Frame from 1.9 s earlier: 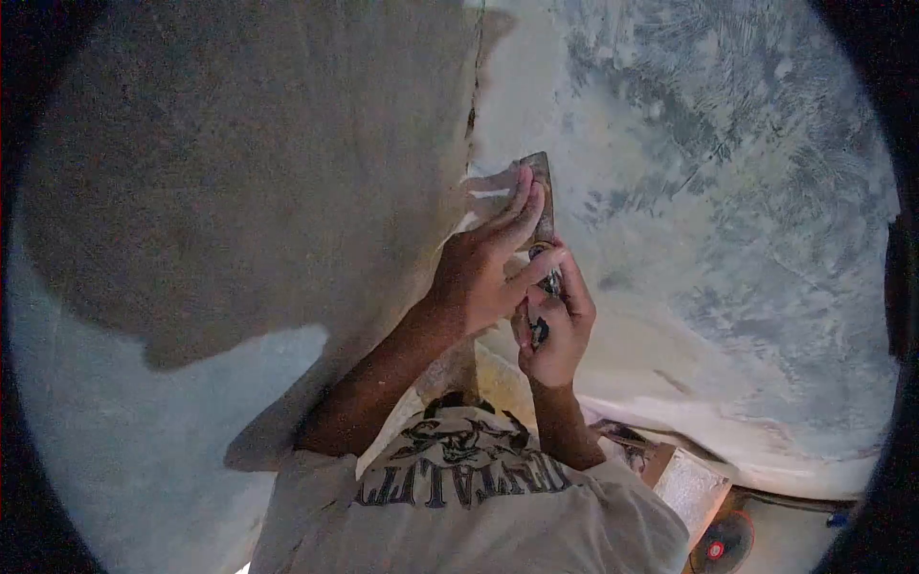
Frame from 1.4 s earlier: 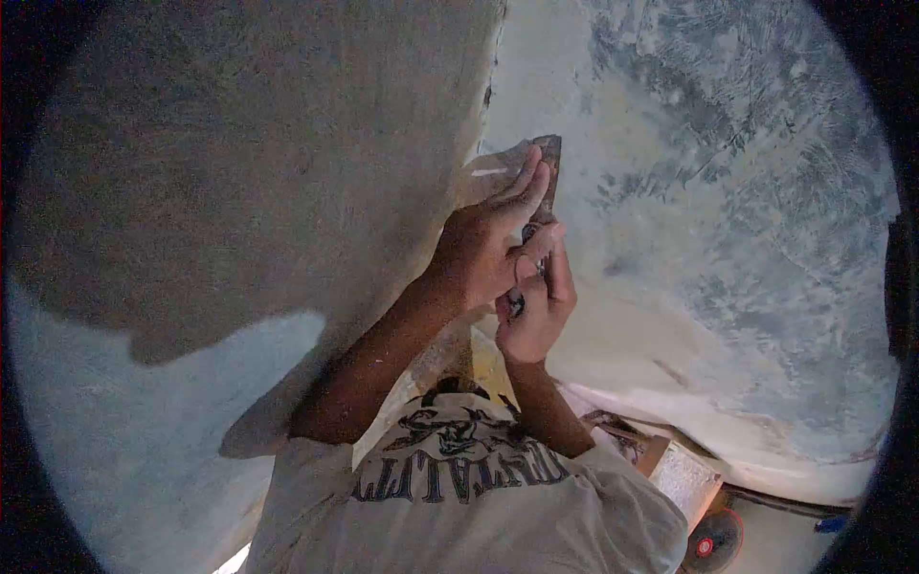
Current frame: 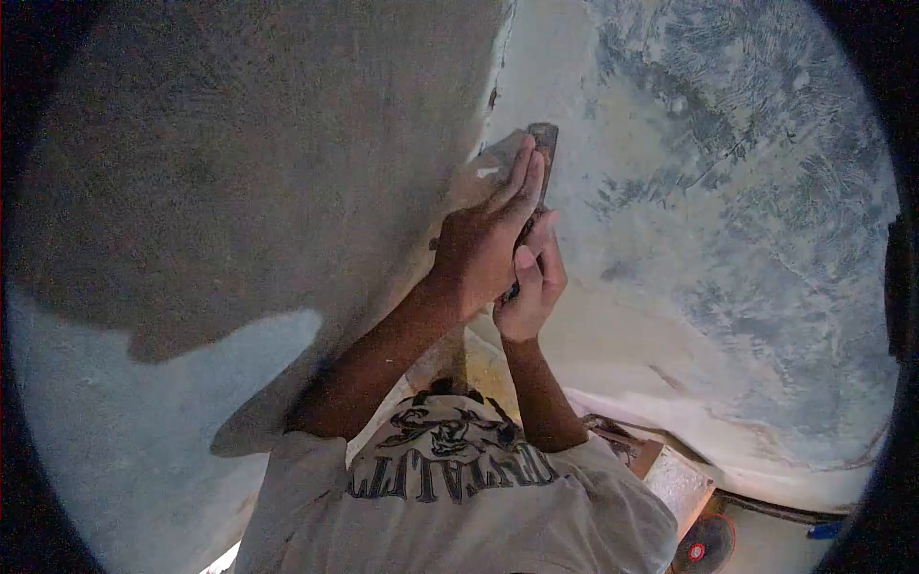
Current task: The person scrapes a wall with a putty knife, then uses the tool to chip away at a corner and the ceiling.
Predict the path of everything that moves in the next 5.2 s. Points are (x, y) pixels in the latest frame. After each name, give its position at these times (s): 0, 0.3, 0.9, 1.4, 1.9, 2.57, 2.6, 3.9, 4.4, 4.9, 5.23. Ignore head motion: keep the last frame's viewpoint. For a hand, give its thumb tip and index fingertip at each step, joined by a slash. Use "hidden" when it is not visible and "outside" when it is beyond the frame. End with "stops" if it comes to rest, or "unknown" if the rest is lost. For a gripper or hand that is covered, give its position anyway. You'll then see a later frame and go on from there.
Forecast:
metal putty knife: (533, 211) (530, 213) (525, 226) (526, 226) (535, 227) (543, 209) (543, 202) (561, 213) (564, 213) (564, 223) (561, 223)
left hand: (529, 237)/(538, 159) (527, 238)/(537, 158) (522, 247)/(534, 168) (524, 243)/(539, 172) (529, 234)/(544, 165) (540, 227)/(549, 149) (540, 224)/(546, 143) (557, 237)/(567, 149) (558, 223)/(569, 142) (569, 236)/(571, 159) (557, 233)/(562, 154)
right hand: (527, 255)/(522, 227) (526, 252)/(535, 221) (516, 256)/(517, 234) (512, 258)/(513, 247) (528, 251)/(524, 229) (537, 241)/(535, 213) (536, 237)/(535, 208) (552, 238)/(568, 202) (561, 236)/(567, 203) (556, 246)/(561, 212) (556, 243)/(560, 208)

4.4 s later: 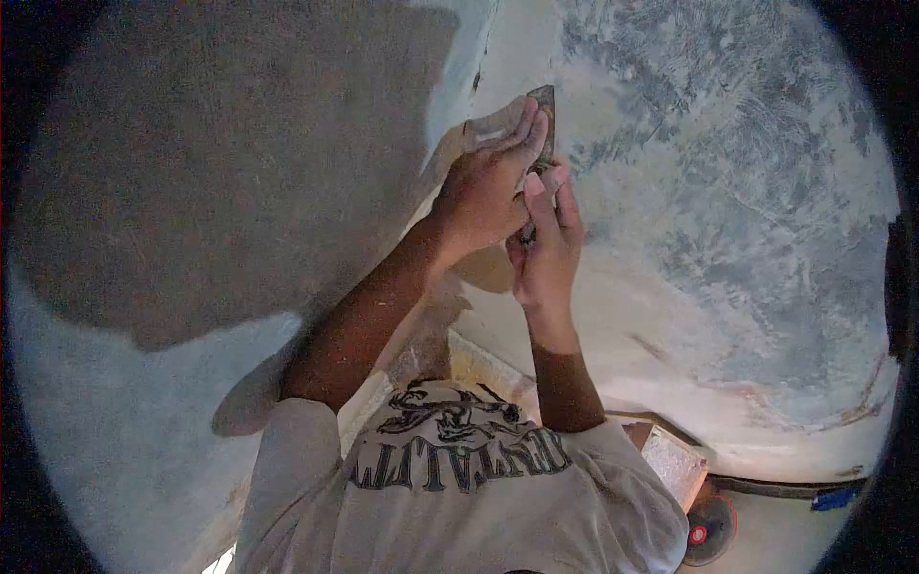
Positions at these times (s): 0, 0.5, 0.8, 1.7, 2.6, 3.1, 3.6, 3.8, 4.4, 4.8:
left hand: (534, 177)/(539, 108) (544, 186)/(542, 122) (533, 187)/(534, 119) (533, 180)/(535, 113) (543, 173)/(538, 104) (547, 174)/(547, 103) (558, 177)/(553, 118) (556, 178)/(548, 118) (540, 173)/(543, 122) (544, 169)/(546, 117)
right hand: (537, 180)/(540, 160) (533, 192)/(536, 170) (533, 188)/(535, 166) (535, 188)/(536, 168) (549, 176)/(551, 148) (555, 176)/(557, 146) (577, 192)/(542, 168) (582, 193)/(542, 166) (562, 189)/(533, 169) (552, 181)/(537, 159)

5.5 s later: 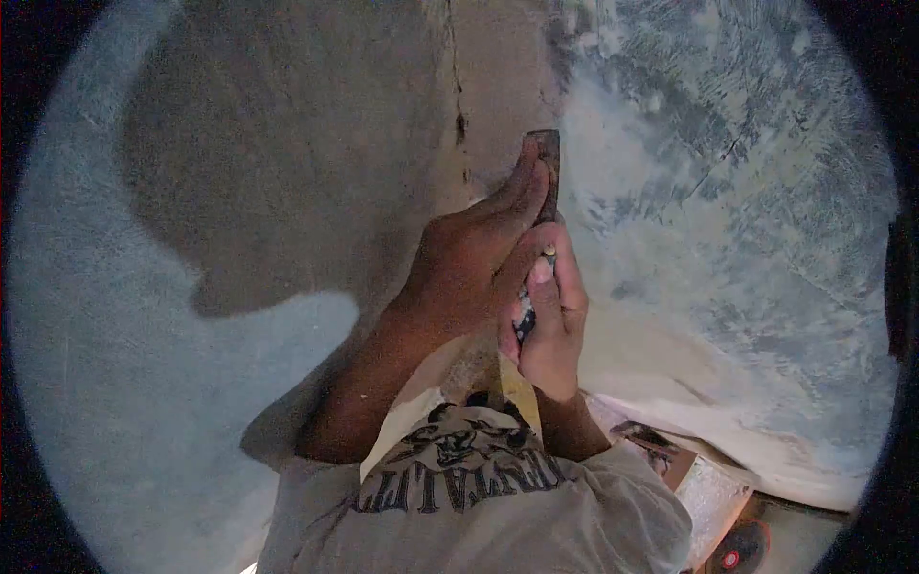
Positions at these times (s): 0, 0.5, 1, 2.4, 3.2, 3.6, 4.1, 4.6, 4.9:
metal putty knife: (541, 230) (542, 224) (546, 240) (559, 252) (546, 221) (553, 235) (538, 203) (548, 215) (548, 223)
left hand: (539, 241)/(538, 164) (538, 236)/(541, 164) (538, 234)/(546, 166) (563, 234)/(548, 165) (543, 233)/(533, 152) (551, 247)/(548, 173) (543, 221)/(530, 140) (557, 223)/(539, 139) (557, 227)/(544, 145)
right hand: (544, 266)/(542, 224) (555, 275)/(559, 231) (542, 264)/(554, 212) (534, 307)/(569, 230) (542, 252)/(554, 207) (552, 270)/(554, 226) (539, 250)/(547, 197) (547, 255)/(556, 195) (536, 261)/(551, 197)

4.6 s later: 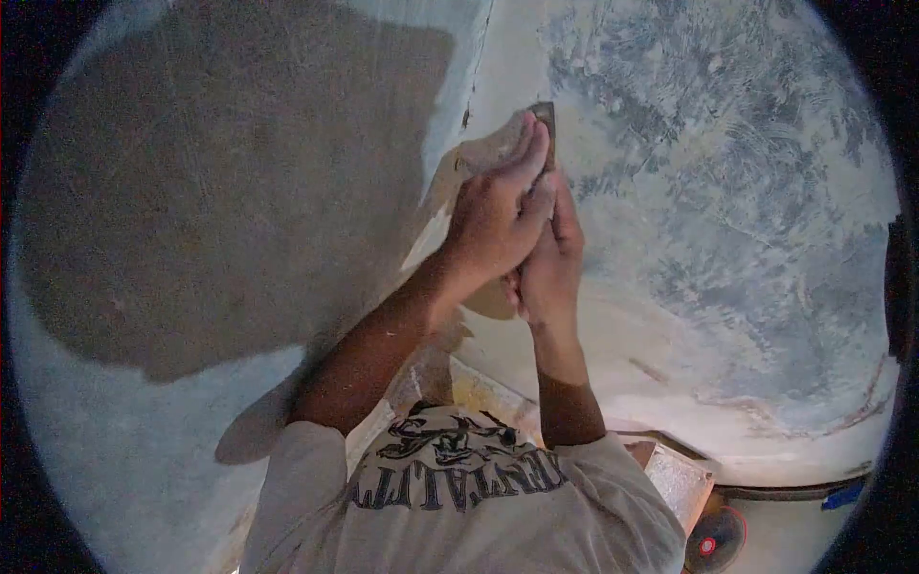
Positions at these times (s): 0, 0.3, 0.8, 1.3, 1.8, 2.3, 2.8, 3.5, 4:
metal putty knife: (541, 178) (541, 184) (548, 191) (554, 195) (554, 196) (548, 180) (550, 180) (557, 191) (556, 193)
left hand: (548, 183)/(537, 126) (547, 187)/(539, 131) (555, 192)/(540, 136) (555, 193)/(544, 135) (560, 200)/(544, 140) (558, 183)/(542, 121) (560, 188)/(541, 120) (564, 201)/(548, 138) (561, 197)/(549, 138)
right hand: (542, 204)/(545, 167) (535, 207)/(542, 167) (542, 211)/(549, 173) (550, 214)/(555, 174) (550, 215)/(551, 178) (552, 196)/(545, 162) (546, 195)/(545, 153) (554, 218)/(555, 180) (558, 217)/(559, 179)

